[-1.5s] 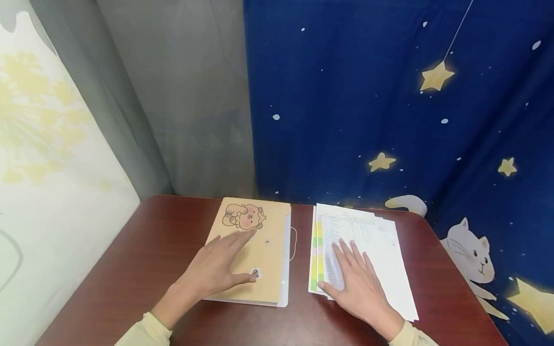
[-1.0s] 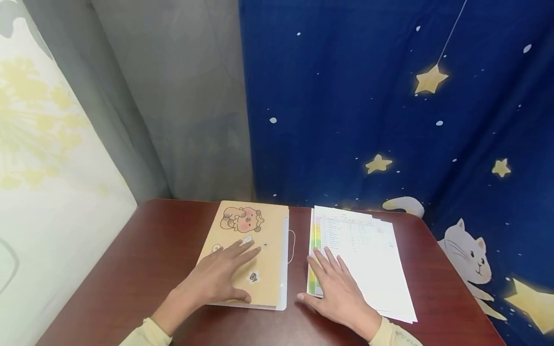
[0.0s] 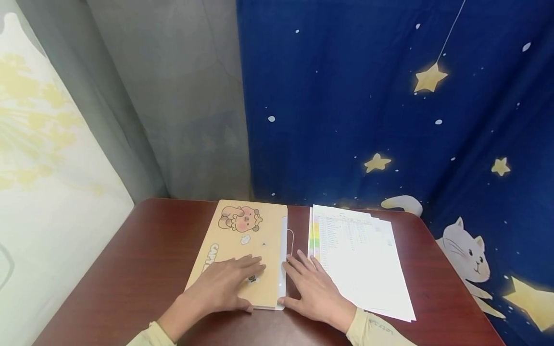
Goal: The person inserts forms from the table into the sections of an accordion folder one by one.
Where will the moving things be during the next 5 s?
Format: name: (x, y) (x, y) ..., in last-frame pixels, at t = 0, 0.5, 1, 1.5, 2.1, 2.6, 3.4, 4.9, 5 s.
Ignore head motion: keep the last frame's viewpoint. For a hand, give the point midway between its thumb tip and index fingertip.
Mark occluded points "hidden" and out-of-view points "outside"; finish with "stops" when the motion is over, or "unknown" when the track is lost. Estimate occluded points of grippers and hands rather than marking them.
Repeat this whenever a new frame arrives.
left hand: (253, 289) (253, 295) (251, 296) (242, 295) (245, 280) (237, 269) (222, 265) stops

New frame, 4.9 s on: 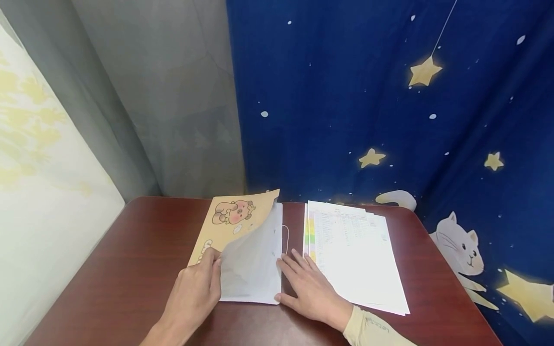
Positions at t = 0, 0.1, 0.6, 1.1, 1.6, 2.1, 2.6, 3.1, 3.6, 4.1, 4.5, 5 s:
right hand: (272, 279) (273, 277) (289, 273) (337, 274) (377, 276) (383, 295) (380, 296) (378, 302) (376, 301) (377, 300) (381, 296) (382, 294)

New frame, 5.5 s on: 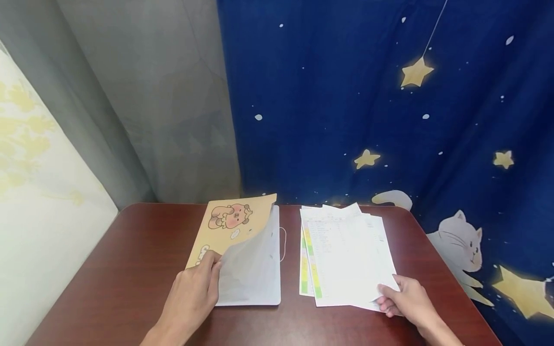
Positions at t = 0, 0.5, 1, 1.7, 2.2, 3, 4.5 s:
printed form with yellow-green stripe: (348, 255) (347, 249) (345, 249) (346, 249) (340, 240) (318, 237) (286, 237)
right hand: (376, 289) (374, 283) (372, 284) (376, 284) (371, 277) (349, 272) (310, 265)

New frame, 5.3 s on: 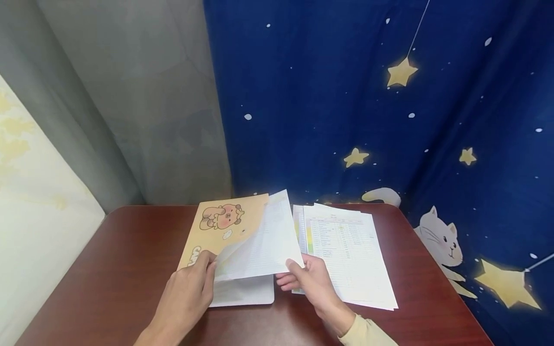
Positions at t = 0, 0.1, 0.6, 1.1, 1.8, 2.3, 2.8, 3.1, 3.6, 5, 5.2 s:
printed form with yellow-green stripe: (259, 239) (256, 241) (250, 246) (244, 250) (240, 255) stops
right hand: (279, 261) (276, 261) (263, 266) (250, 271) (242, 280) (237, 281) (245, 281) (249, 277) (290, 281) (369, 282) (370, 283)

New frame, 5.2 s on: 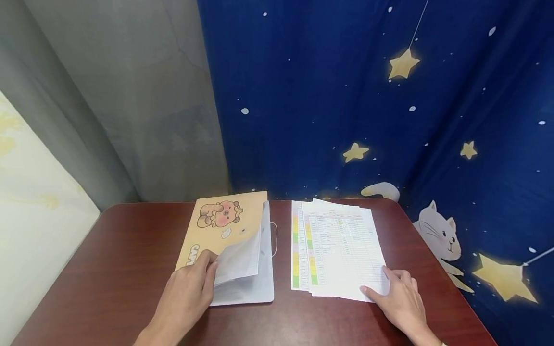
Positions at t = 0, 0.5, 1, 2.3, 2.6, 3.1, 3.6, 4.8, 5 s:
printed form with yellow-green stripe: (345, 251) (345, 251) (345, 252) (343, 248) (341, 249) (341, 252) (340, 247) (301, 237) (296, 237)
right hand: (370, 279) (369, 281) (369, 282) (368, 284) (366, 283) (365, 284) (365, 276) (327, 264) (322, 263)

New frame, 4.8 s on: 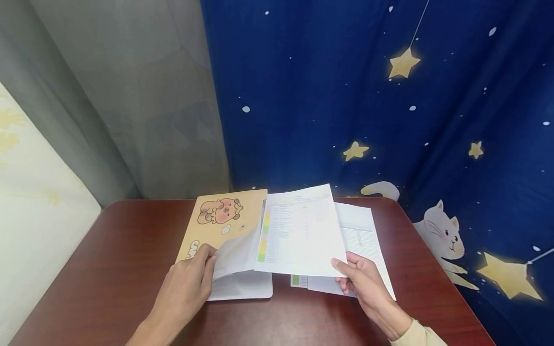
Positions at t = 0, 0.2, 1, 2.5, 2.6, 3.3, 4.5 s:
printed form with yellow-green stripe: (300, 234) (296, 233) (274, 233) (249, 242) (248, 243) (241, 249) (237, 251)
right hand: (326, 261) (322, 260) (299, 258) (260, 258) (258, 257) (244, 257) (240, 265)

